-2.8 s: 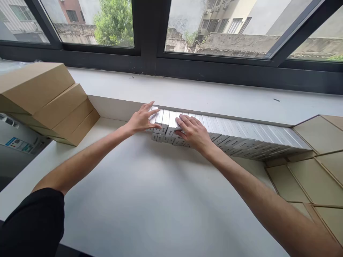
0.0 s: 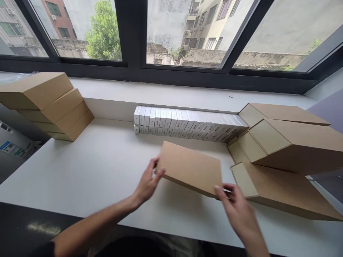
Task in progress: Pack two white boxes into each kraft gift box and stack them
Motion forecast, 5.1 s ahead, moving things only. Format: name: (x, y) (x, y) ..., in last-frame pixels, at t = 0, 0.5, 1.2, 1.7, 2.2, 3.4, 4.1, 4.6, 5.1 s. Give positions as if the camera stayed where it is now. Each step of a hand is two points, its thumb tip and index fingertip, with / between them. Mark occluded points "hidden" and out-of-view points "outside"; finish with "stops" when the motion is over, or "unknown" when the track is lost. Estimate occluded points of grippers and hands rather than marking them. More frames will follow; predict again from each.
kraft gift box: (190, 169) (143, 174) (152, 179) (151, 174) (150, 173) (149, 176) (151, 178) (151, 178) hidden
small white box: hidden hidden hidden (138, 114) (136, 115) (131, 184) stops
small white box: hidden hidden hidden hidden hidden hidden (138, 123) (126, 126) (135, 146)
left hand: (165, 168)/(163, 158) (122, 167)/(114, 172) (129, 170)/(129, 164) (137, 136)/(138, 136) (136, 134)/(138, 137) (133, 134)/(136, 137) (136, 133)/(138, 137) (137, 135)/(140, 137) unknown

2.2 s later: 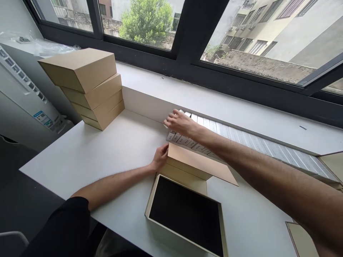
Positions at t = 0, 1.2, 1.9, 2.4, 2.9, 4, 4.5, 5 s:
kraft gift box: (186, 207) (182, 206) (184, 211) (183, 210) hidden (183, 215) (183, 212) (181, 213)
small white box: (175, 123) (161, 212) (161, 212) (161, 212) (161, 212) hidden hidden hidden
small white box: hidden hidden (173, 132) (162, 134) (192, 183) (161, 214) stops
small white box: hidden hidden hidden hidden (164, 135) (164, 135) (159, 130) hidden
right hand: (172, 123)/(169, 125) (186, 233)/(168, 222) (170, 133)/(168, 135) (163, 133)/(161, 132) (205, 187)/(208, 169) (175, 154)/(168, 150) (162, 134)/(157, 128) unknown

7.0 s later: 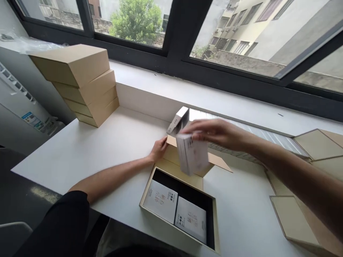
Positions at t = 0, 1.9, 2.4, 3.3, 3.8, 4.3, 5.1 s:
kraft gift box: hidden (186, 215) (148, 164) (119, 111) (116, 115) stops
kraft gift box: (305, 225) (305, 225) (305, 225) (305, 225) (305, 225) (328, 243) (180, 206)
right hand: (189, 135)/(179, 134) outside (218, 201)/(219, 212) (208, 197)/(216, 209) (251, 225)/(250, 233) outside (220, 209)/(221, 222)

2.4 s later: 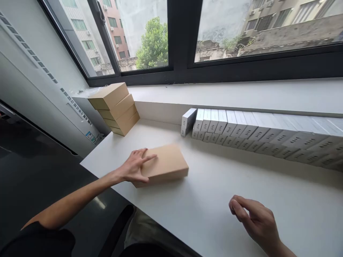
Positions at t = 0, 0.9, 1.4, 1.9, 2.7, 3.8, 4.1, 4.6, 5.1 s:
kraft gift box: (161, 164) (138, 124) (136, 127) stops
kraft gift box: outside outside outside outside (188, 203) (194, 200) (195, 199) (191, 201) (190, 204)
small white box: (189, 118) (189, 118) (189, 118) (189, 118) (189, 118) (188, 119) (183, 113) (183, 197) (163, 197)
left hand: (147, 180)/(156, 154) (141, 131)/(141, 124) (187, 183)/(196, 179) (188, 187)/(196, 179) (161, 180)/(157, 182) (176, 147)/(170, 150) (175, 144)/(172, 148) (171, 142)/(171, 147) (173, 142)/(172, 148)
right hand: (232, 201)/(237, 216) (223, 199)/(235, 213) (284, 236)/(283, 247) outside (226, 204)/(237, 225) (191, 118)/(185, 117) (193, 114)/(187, 111) (203, 192)/(188, 187) (184, 211)/(170, 204)

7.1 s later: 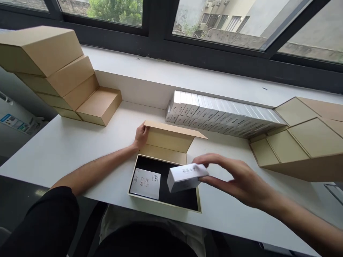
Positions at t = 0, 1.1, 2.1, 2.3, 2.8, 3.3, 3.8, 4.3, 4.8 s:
kraft gift box: (166, 177) (170, 180) (166, 177) (165, 179) (167, 185) (167, 181) (164, 181) (162, 182) (158, 184)
small white box: (186, 177) (173, 197) (173, 197) (173, 197) (173, 197) (173, 197) (173, 197) hidden hidden
small white box: (175, 101) (174, 100) (149, 183) (142, 185) stops
small white box: (171, 115) (171, 115) (171, 115) (171, 115) (169, 112) (156, 109) (184, 182) (175, 198) (172, 204)
right hand: (200, 176)/(192, 165) (178, 103)/(170, 105) (170, 184)/(155, 188) (165, 186)/(144, 190) (168, 115)/(165, 114) (153, 103)/(151, 104) (163, 171)/(163, 173) (165, 185)/(160, 181) (161, 190)/(163, 186)

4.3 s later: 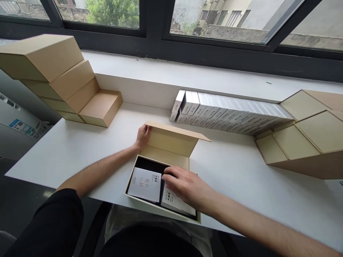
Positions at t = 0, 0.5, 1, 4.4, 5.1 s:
kraft gift box: (165, 182) (162, 184) (164, 182) (103, 97) (103, 97)
kraft gift box: (40, 56) (40, 56) (40, 56) hidden (76, 56)
right hand: (167, 184)/(163, 181) (164, 189)/(166, 186) (166, 181)/(154, 172) unknown

